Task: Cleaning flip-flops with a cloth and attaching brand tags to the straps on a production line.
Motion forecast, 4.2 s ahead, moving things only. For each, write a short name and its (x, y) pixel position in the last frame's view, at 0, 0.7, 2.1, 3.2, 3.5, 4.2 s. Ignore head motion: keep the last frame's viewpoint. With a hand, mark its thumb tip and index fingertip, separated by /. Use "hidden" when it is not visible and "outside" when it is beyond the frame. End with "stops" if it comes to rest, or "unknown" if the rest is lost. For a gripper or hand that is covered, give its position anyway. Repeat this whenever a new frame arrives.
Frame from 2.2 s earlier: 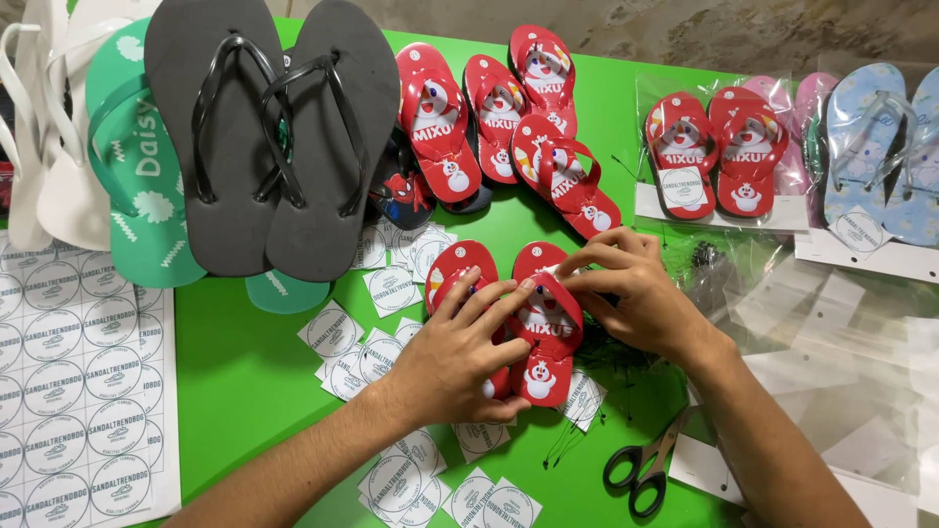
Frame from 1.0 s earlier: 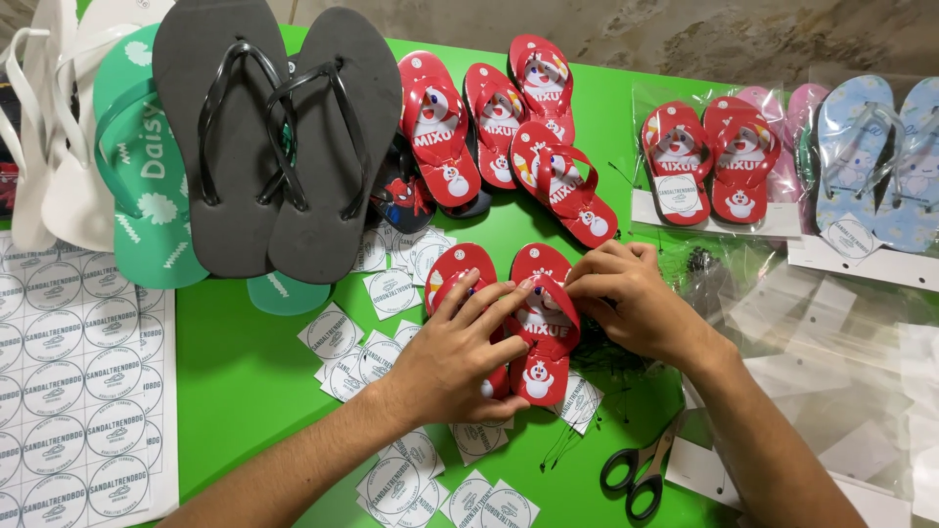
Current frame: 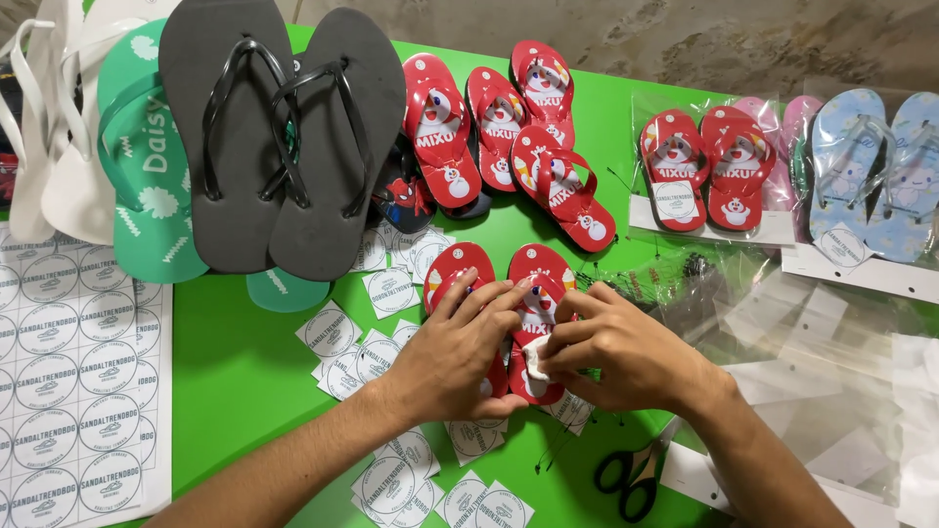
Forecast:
small white cloth: (537, 356) (524, 365) (520, 355) (537, 386) (542, 361) (559, 366)
right hand: (549, 376)/(557, 384) (532, 376)/(554, 383) (526, 372)/(538, 376) (546, 402)/(548, 413) (545, 386)/(550, 380) (572, 380)/(572, 384)

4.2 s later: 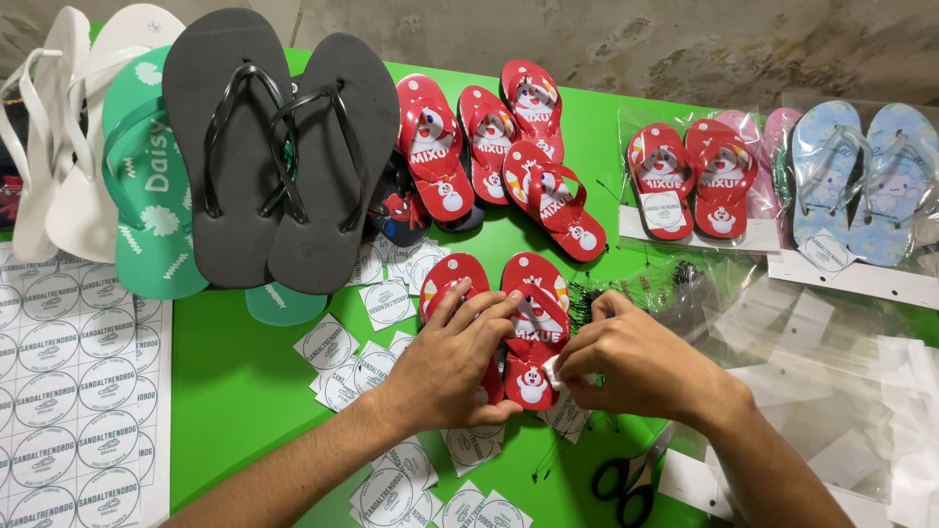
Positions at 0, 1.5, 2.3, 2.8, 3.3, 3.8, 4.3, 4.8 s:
small white cloth: (553, 373) hidden (548, 267) (535, 275) (550, 277) (552, 288) (550, 284) (548, 281)
right hand: (566, 386)/(566, 391) (571, 321)/(554, 321) (567, 286)/(533, 276) (577, 293)/(535, 290) (562, 312)/(539, 300) (565, 314)/(552, 313) (563, 314)/(553, 316) (565, 311)/(549, 309)

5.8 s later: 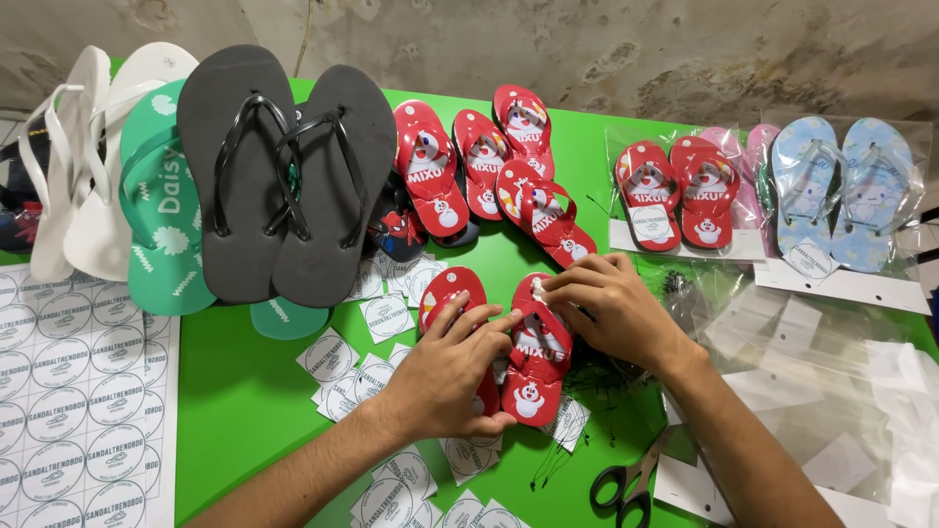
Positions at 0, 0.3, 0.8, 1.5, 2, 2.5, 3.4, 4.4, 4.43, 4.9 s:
small white cloth: (541, 290) (546, 290) (538, 316) (543, 317) (546, 322) (566, 338) (621, 264) (556, 309) (555, 309) (540, 289)
left hand: (513, 424)/(507, 352) (511, 423)/(505, 352) (511, 421)/(506, 348) (511, 423)/(506, 350) (513, 427)/(506, 350) (511, 425)/(502, 353) (525, 415)/(514, 349) (519, 323)/(520, 288) stops
right hand: (549, 306)/(546, 302) (558, 300)/(552, 294) (554, 305)/(533, 309) (557, 302)/(539, 309) (576, 308)/(543, 318) (579, 327)/(570, 339) (638, 262)/(625, 251) (547, 311)/(544, 285) (544, 311)/(541, 287) (522, 291)/(519, 286)

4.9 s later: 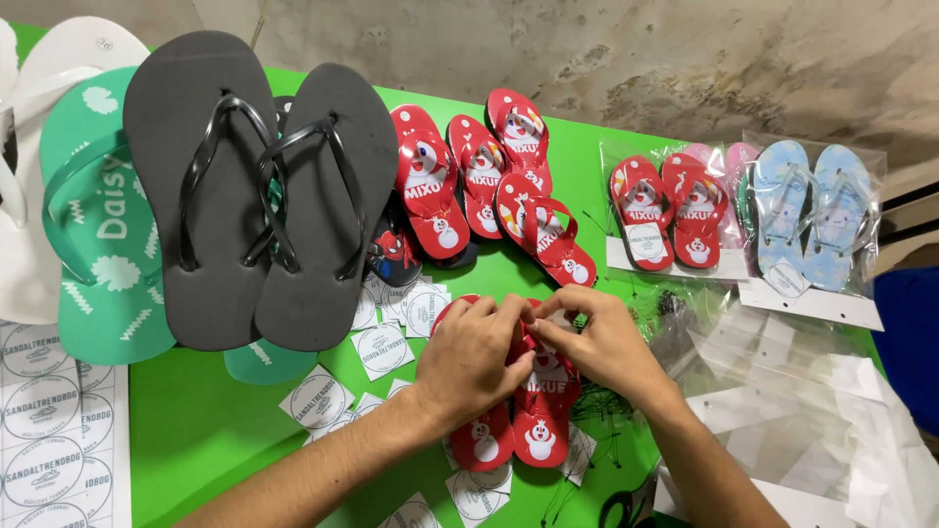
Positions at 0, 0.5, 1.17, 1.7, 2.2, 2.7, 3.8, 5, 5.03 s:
small white cloth: (555, 320) (564, 338) (592, 365) (593, 375) (584, 378) (580, 370) (586, 392) (597, 343) (594, 343)
left hand: (526, 352)/(527, 321) (536, 359)/(528, 333) (532, 354)/(532, 339) (545, 345)/(526, 345) (543, 344)/(533, 331) (536, 333)/(529, 330) (543, 336)/(522, 336) (514, 346)/(539, 326) (514, 347)/(539, 327)
right hand: (536, 322)/(531, 316) (541, 339)/(543, 337) (567, 361)/(565, 356) (574, 380)/(573, 375) (561, 384)/(568, 365) (571, 392)/(574, 364) (570, 402)/(563, 382) (590, 349)/(582, 332) (587, 350)/(580, 333)

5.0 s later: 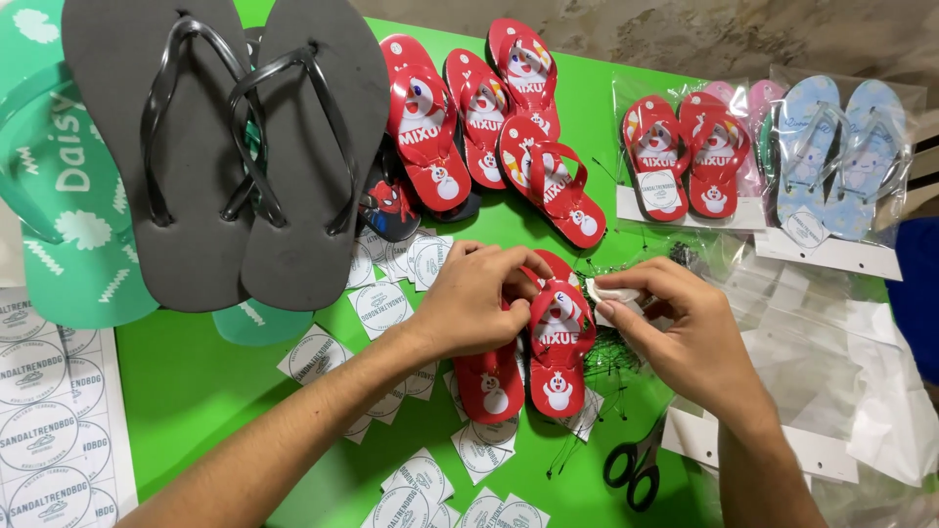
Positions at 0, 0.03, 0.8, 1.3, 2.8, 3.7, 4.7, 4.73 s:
small white cloth: (610, 298) (607, 298) (555, 302) (540, 308) (542, 307) (544, 308) (547, 330) (546, 330)
left hand: (521, 302)/(547, 282) (521, 303)/(547, 282) (519, 303)/(540, 260) (514, 300)/(540, 260) (529, 259)/(545, 255) (489, 303)/(500, 267) (502, 301)/(524, 259) (502, 301)/(524, 259)
right hand: (603, 304)/(594, 287) (599, 305)/(591, 288) (554, 303)/(536, 292) (554, 310)/(530, 303) (554, 306)/(537, 302) (545, 313)/(540, 289) (533, 328)/(524, 322) (534, 324)/(523, 317)

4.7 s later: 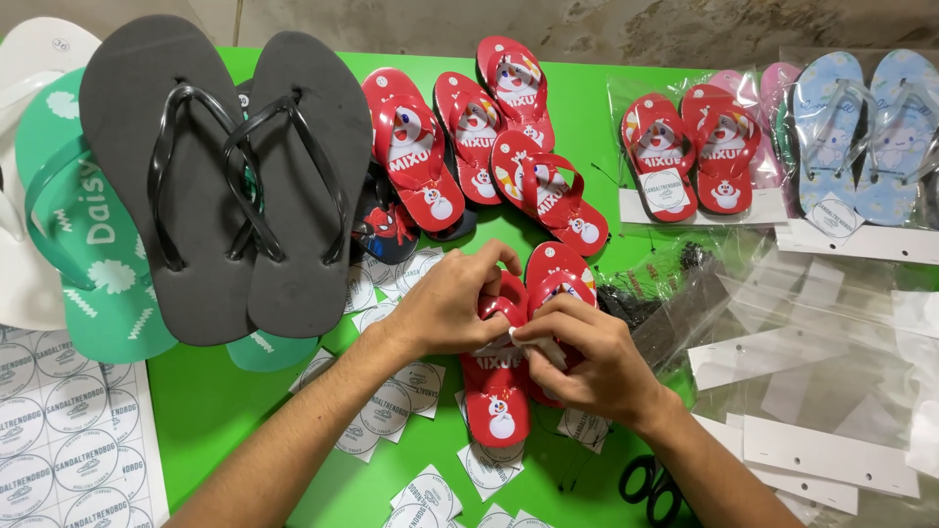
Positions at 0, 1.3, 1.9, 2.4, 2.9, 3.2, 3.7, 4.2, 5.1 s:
small white cloth: (537, 345) hidden hidden (546, 349) (536, 338) (539, 341) (541, 333) (538, 330) (533, 326)
right hand: (525, 339)/(513, 332) (522, 317)/(500, 310) (526, 310)/(507, 306) (533, 350)/(518, 349) (541, 346)/(533, 342) (541, 345)/(534, 345) (532, 327)/(513, 324) (521, 318)/(501, 321) (518, 322)/(493, 312)

